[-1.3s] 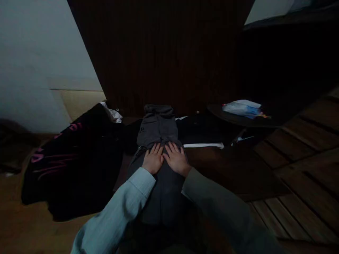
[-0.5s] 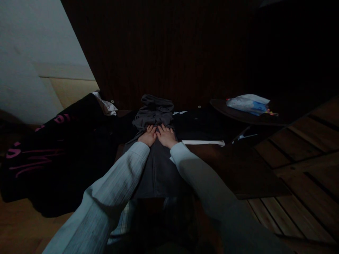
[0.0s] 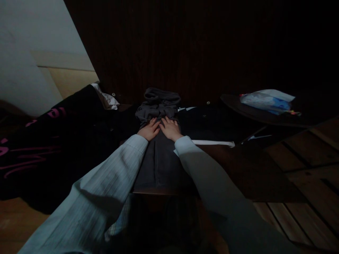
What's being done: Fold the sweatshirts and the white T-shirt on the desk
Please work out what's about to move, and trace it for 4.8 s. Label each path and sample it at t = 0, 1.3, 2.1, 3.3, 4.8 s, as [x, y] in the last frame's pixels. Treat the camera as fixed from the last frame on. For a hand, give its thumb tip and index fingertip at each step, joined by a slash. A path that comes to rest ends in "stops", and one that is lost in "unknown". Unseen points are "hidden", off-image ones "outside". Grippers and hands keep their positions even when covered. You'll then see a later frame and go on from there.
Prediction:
grey sweatshirt with black lettering: [160, 143] [153, 145] stops
left hand: [159, 129]/[160, 122] [157, 193]/[162, 182] [147, 185]/[152, 171] [157, 190]/[161, 187] [157, 191]/[158, 187]
right hand: [160, 124]/[161, 119] [160, 133]/[152, 129] [155, 134]/[153, 134] [150, 137]/[155, 140] [154, 135]/[156, 138]

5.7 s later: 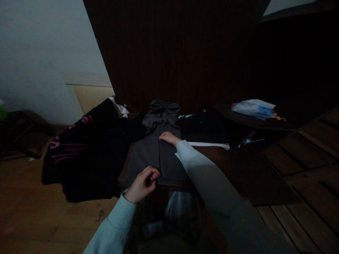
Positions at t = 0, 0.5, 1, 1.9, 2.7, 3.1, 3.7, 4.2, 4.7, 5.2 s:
grey sweatshirt with black lettering: [159, 146] [159, 145] [159, 145] [158, 147] [158, 147] [158, 145] [160, 148] [161, 167] [162, 145] [163, 138]
left hand: [154, 181]/[159, 176] [150, 174]/[149, 168] [153, 172]/[151, 178] [157, 179]/[157, 176] [162, 184]/[160, 178] [149, 190]/[151, 177] [131, 183]/[137, 180] [115, 238]/[126, 236] [138, 153]/[139, 152] [145, 133]/[140, 126]
right hand: [159, 139]/[159, 141] [159, 138]/[159, 141] [160, 138]/[159, 141] [159, 139]/[159, 141] [159, 139]/[160, 141] [164, 156]/[164, 144] [189, 185]/[179, 177] [216, 219]/[198, 218] [195, 152]/[190, 151] [181, 134]/[180, 132]

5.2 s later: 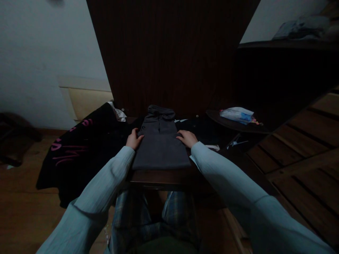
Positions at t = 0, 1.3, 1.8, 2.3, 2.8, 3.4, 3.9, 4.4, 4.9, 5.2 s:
grey sweatshirt with black lettering: [160, 140] [161, 142] [160, 158] stops
left hand: [143, 136]/[138, 129] [142, 159]/[138, 161] [136, 189]/[131, 198] [131, 168]/[127, 167] [141, 149]/[139, 150] [141, 145]/[141, 147] [144, 148]/[142, 147] [145, 148]/[143, 148] [159, 147]/[158, 147] [159, 150]/[159, 147]
right hand: [177, 137]/[176, 135] [185, 164]/[193, 170] [190, 188]/[200, 195] [194, 164]/[195, 159] [182, 155]/[181, 152] [179, 148]/[179, 147] [171, 150]/[172, 149] [171, 149]/[171, 148] [162, 147]/[164, 147] [162, 149]/[164, 148]

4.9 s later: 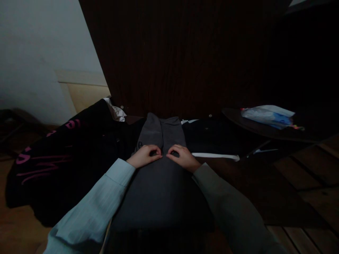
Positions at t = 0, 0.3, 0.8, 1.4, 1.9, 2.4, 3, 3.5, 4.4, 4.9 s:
left hand: [162, 156]/[161, 156] [162, 161]/[162, 156] [160, 159]/[161, 157] [160, 160]/[158, 157] [159, 157]/[158, 155] [160, 159]/[156, 158] [160, 154]/[161, 152] [159, 153]/[158, 153] [160, 160]/[157, 158] [159, 155]/[155, 152]
right hand: [166, 156]/[168, 156] [166, 159]/[168, 158] [165, 159]/[167, 157] [165, 159]/[167, 156] [164, 153]/[167, 153] [169, 162]/[173, 160] [167, 159]/[169, 156] [167, 156]/[168, 155] [178, 163]/[176, 156] [181, 157]/[183, 152]

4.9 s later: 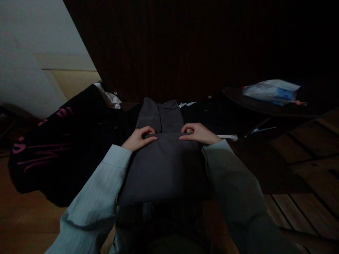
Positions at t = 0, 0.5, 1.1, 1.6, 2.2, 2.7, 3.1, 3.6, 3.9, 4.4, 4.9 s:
left hand: [157, 139]/[153, 136] [159, 142]/[154, 140] [158, 138]/[157, 139] [158, 138]/[157, 138] [158, 141]/[158, 139] [157, 138]/[156, 139] [159, 142]/[158, 139] [158, 140]/[157, 139] [158, 140]/[156, 140] [155, 139]/[150, 141] [152, 134]/[145, 137]
right hand: [179, 139]/[182, 135] [167, 140]/[173, 139] [167, 139]/[168, 135] [164, 143]/[162, 139] [165, 144]/[168, 141] [166, 138]/[167, 136] [165, 144]/[165, 139] [167, 137]/[170, 138] [176, 133]/[182, 136] [174, 135]/[182, 139] [179, 130]/[179, 133]

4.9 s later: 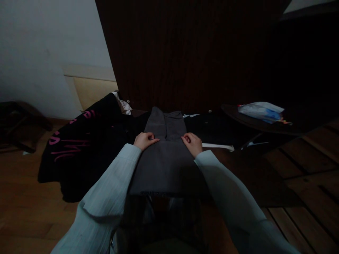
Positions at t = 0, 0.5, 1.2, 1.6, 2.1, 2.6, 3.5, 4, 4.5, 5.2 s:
grey sweatshirt with black lettering: [166, 152] [167, 155] [168, 158] [173, 177] [168, 140] [165, 146] [168, 144] stops
left hand: [158, 140]/[152, 142] [130, 194]/[141, 183] [129, 199]/[134, 193] [119, 226]/[126, 221] [145, 116]/[141, 112] [147, 127]/[142, 122] [144, 154]/[141, 156] [149, 155]/[148, 153] [148, 154]/[141, 157] [142, 148]/[141, 155]
right hand: [182, 137]/[183, 140] [203, 188]/[197, 171] [206, 189]/[193, 183] [234, 202]/[220, 193] [194, 120]/[194, 127] [187, 129]/[189, 125] [196, 154]/[198, 158] [193, 157]/[195, 160] [193, 164]/[195, 162] [195, 159]/[194, 159]

